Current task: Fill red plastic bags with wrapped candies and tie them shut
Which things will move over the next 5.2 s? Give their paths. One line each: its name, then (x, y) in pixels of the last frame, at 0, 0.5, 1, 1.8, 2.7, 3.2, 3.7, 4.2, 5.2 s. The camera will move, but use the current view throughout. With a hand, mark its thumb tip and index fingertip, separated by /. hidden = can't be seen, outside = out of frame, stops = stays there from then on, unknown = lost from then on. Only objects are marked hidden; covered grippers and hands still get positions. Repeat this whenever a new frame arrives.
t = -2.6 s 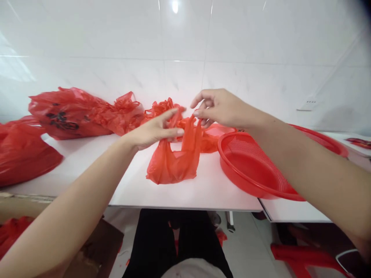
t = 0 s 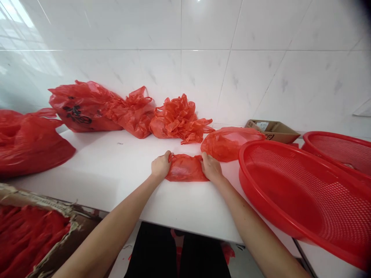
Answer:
small red plastic bag: (186, 168) (187, 171) (184, 174) (184, 175) (189, 174) (119, 150) (120, 139) stops
small red plastic bag: (227, 144) (227, 144) (227, 144) (227, 144) (227, 144) (227, 144) (227, 144) (232, 142) (222, 165)
left hand: (172, 155)/(172, 159) (172, 157)/(171, 162) (178, 154)/(177, 158) (170, 159)/(169, 164) (186, 166)/(186, 162) (117, 142)/(120, 140) (155, 146)/(159, 147) (191, 159)/(194, 161) (195, 154)/(194, 156)
right hand: (202, 162)/(201, 159) (203, 162)/(202, 161) (191, 161)/(194, 161) (192, 159)/(199, 164) (206, 154)/(205, 159) (202, 157)/(203, 156) (201, 157)/(201, 157) (215, 154)/(219, 147) (199, 162)/(194, 160)

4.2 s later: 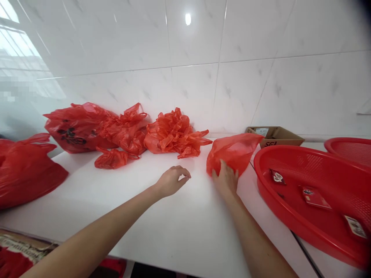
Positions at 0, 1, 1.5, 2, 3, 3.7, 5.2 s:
small red plastic bag: (231, 154) (221, 184) (184, 199) (201, 205) hidden (196, 222) (210, 225)
dark red candy packet with white label: (278, 178) (278, 178) (278, 178) hidden hidden (224, 203) (210, 221)
left hand: (187, 178)/(190, 179) (191, 172)/(190, 173) (154, 188)/(155, 185) (160, 193)/(159, 182) unknown
right hand: (213, 169)/(217, 161) (195, 183)/(189, 180) (198, 217)/(190, 198) (274, 167)/(264, 152) (271, 181)/(267, 175) (223, 212)/(222, 214) unknown

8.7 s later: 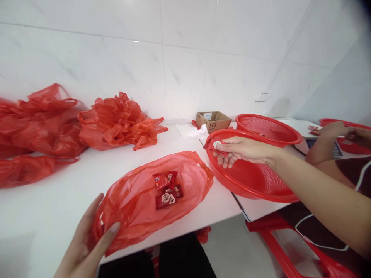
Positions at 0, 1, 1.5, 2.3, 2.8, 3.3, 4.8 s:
small red plastic bag: hidden hidden (153, 199) (155, 201) (152, 199) (133, 185) (103, 199)
red plastic colander basket: (255, 166) (267, 174) (257, 172) stops
red candy packet with round logo: (219, 147) (161, 211) (161, 211) (161, 211) (161, 211) hidden hidden
right hand: (216, 146)/(216, 158) (248, 217)/(239, 206) (222, 195)/(215, 189) (176, 183)/(169, 176) (181, 187)/(178, 187) (211, 132)/(208, 127) (89, 115)/(81, 100)

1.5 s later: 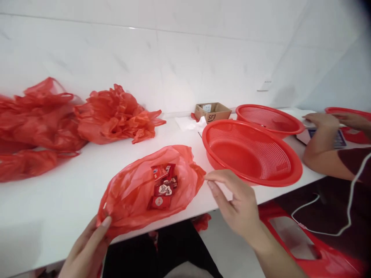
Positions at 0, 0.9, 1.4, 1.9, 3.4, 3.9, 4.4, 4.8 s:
small red plastic bag: (151, 189) (151, 191) (148, 189) (124, 175) (93, 187) (67, 203) (131, 202) (118, 196)
left hand: (113, 213)/(118, 200) (113, 220)/(119, 210) (99, 212)/(107, 199) outside/(35, 137) (120, 121)/(123, 142) (94, 151)/(105, 165) (104, 165)/(116, 158) (114, 162)/(125, 166)
right hand: (214, 184)/(206, 179) (172, 174)/(166, 168) (175, 177)/(172, 177) (202, 122)/(200, 117) (70, 105)/(59, 89) (77, 159)/(77, 151) (117, 162)/(111, 155) (143, 151)/(138, 153)

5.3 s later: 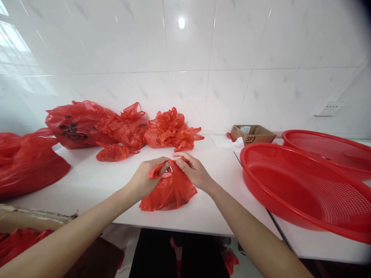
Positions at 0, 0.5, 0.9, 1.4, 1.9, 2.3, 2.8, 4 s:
small red plastic bag: (169, 188) (169, 183) (170, 184) (180, 176) (183, 171) (185, 173) (186, 173) (173, 173)
left hand: (169, 162)/(169, 170) (148, 167)/(149, 179) (162, 167)/(160, 176) (167, 162)/(169, 169) (172, 161)/(172, 169) (173, 165)/(173, 168) stops
right hand: (181, 159)/(177, 160) (192, 157)/(190, 163) (180, 165)/(178, 166) (187, 167)/(192, 173) (196, 157)/(196, 163) (197, 161)/(198, 166) (201, 160)/(200, 164) (211, 153)/(213, 156)

